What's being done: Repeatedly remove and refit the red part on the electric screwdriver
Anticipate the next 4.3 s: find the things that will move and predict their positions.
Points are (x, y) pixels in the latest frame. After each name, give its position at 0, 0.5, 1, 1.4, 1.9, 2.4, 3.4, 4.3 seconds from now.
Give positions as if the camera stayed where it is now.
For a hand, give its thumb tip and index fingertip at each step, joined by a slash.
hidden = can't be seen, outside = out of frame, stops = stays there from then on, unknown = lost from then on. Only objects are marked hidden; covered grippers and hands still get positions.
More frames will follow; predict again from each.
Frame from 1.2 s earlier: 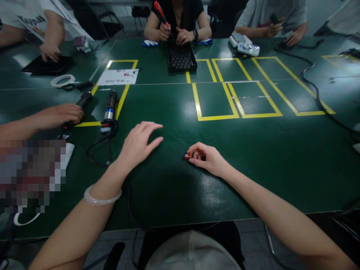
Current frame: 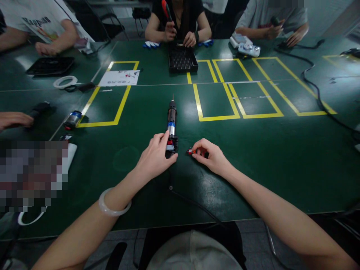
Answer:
black and blue electric screwdriver: (172, 125) (186, 133) (187, 132) (183, 131) (131, 117) (109, 114) stops
small red switch part: (190, 151) (189, 152) (188, 153) (180, 152) (127, 135) (112, 130) (189, 151) (191, 153)
left hand: (175, 154)/(169, 132) (187, 163)/(185, 140) (191, 154)/(186, 133) (184, 153)/(183, 133) (138, 137)/(130, 121) (118, 131)/(107, 126) (188, 153)/(189, 148) (119, 132)/(107, 122)
right hand: (194, 155)/(193, 154) (194, 156)/(192, 156) (193, 156)/(190, 157) (198, 149)/(193, 149) (199, 149)/(194, 151) (199, 150)/(194, 151) (196, 150)/(192, 152) (194, 158)/(193, 151)

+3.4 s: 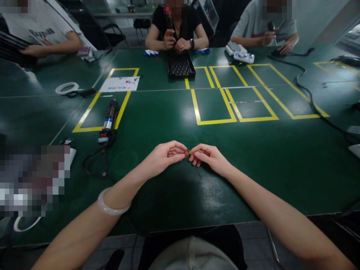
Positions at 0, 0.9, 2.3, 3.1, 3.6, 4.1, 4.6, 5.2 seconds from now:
black and blue electric screwdriver: (109, 120) (109, 120) (187, 137) (187, 136) (172, 133) (120, 120) (108, 117) (108, 117)
small red switch part: (186, 154) (189, 156) (188, 156) (185, 156) (170, 153) (122, 135) (111, 133) (107, 128)
left hand: (186, 156)/(187, 151) (118, 136)/(107, 126) (185, 164)/(184, 141) (188, 159)/(185, 139) (172, 155)/(169, 135) (127, 136)/(117, 122) (119, 134)/(111, 133) (113, 128)/(106, 127)
right hand: (193, 153)/(190, 155) (192, 161)/(190, 154) (194, 160)/(191, 160) (191, 161)/(186, 160) (195, 158)/(188, 156) stops

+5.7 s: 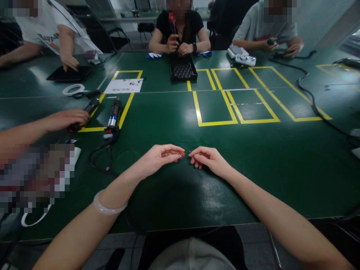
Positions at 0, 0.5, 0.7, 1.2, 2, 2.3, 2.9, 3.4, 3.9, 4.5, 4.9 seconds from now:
black and blue electric screwdriver: (113, 118) (113, 118) (113, 118) (113, 118) (170, 130) (183, 136) (184, 136) (166, 131) (113, 119) (107, 118) (107, 118)
small red switch part: (182, 154) (187, 162) (188, 158) (189, 156) (189, 156) (189, 156) (185, 157) (166, 151) (115, 135) (107, 133) (135, 141)
left hand: (180, 157)/(184, 152) (187, 166)/(189, 160) (170, 148)/(171, 140) (121, 135)/(107, 125) (172, 155)/(169, 136) (183, 162)/(182, 142) (188, 161)/(184, 141) (168, 153)/(167, 135) (120, 135)/(111, 124) (114, 134)/(106, 133) unknown
right hand: (193, 156)/(190, 157) (188, 165)/(190, 160) (190, 163)/(190, 156) (191, 161)/(191, 156) (192, 159)/(192, 158) (192, 160)/(190, 160) (193, 159)/(187, 159) stops

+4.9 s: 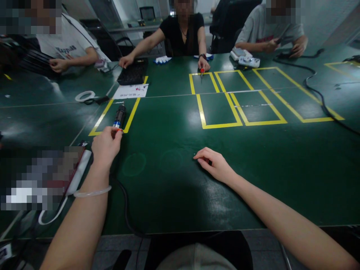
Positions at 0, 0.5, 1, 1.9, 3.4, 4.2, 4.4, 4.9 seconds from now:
black and blue electric screwdriver: (119, 120) (119, 120) (119, 120) (117, 124) (190, 139) (173, 134) (154, 130) (119, 122)
small red switch part: (141, 144) (184, 158) (191, 163) (192, 163) (192, 158) (170, 154) (151, 147) (118, 138)

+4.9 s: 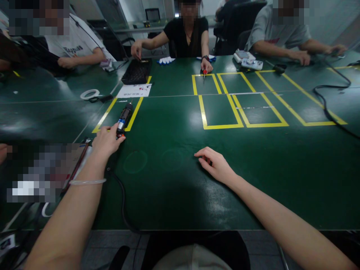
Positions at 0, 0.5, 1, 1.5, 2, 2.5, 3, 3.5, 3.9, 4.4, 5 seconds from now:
black and blue electric screwdriver: (123, 121) (119, 121) (118, 121) (118, 121) (118, 121) (118, 121) (120, 121) (131, 122) (169, 131) (191, 139) (192, 139)
small red switch part: (121, 136) (116, 133) (168, 140) (186, 158) (190, 166) (192, 164) (193, 162) (192, 162) (193, 159) stops
left hand: (126, 136)/(119, 125) (121, 133)/(116, 134) (169, 143)/(170, 139) (186, 162)/(186, 159) (188, 169)/(189, 167) (171, 152)/(172, 139) (123, 139)/(115, 129) (138, 142)/(130, 128) (171, 154)/(166, 134) (190, 167)/(191, 144) (195, 161)/(191, 144)
right hand: (201, 160)/(195, 158) (201, 161)/(195, 159) (201, 160)/(195, 158) (195, 164)/(193, 161) (193, 169)/(193, 165) (195, 167)/(196, 164) (195, 165)/(197, 163) (195, 165)/(197, 163) (197, 163)/(197, 163) (197, 162)/(195, 162) (199, 160)/(195, 161)

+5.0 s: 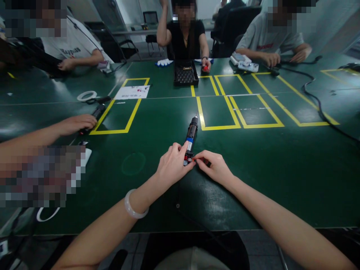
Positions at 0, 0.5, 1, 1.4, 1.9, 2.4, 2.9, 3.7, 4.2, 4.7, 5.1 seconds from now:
black and blue electric screwdriver: (190, 140) (174, 136) (129, 123) (120, 120) (121, 121) (121, 121) (121, 121) (121, 122) (131, 124) (178, 133) (192, 141)
small red switch part: (190, 160) (171, 156) (127, 137) (119, 135) (170, 141) (189, 160) (190, 161) stops
left hand: (193, 162)/(189, 145) (175, 157)/(173, 139) (132, 136)/(125, 126) (125, 136)/(116, 133) (169, 141)/(171, 139) (188, 163)/(192, 156) (189, 164)/(190, 162) (130, 136)/(119, 126) (139, 140)/(129, 131) (178, 157)/(175, 138) (189, 167)/(191, 145)

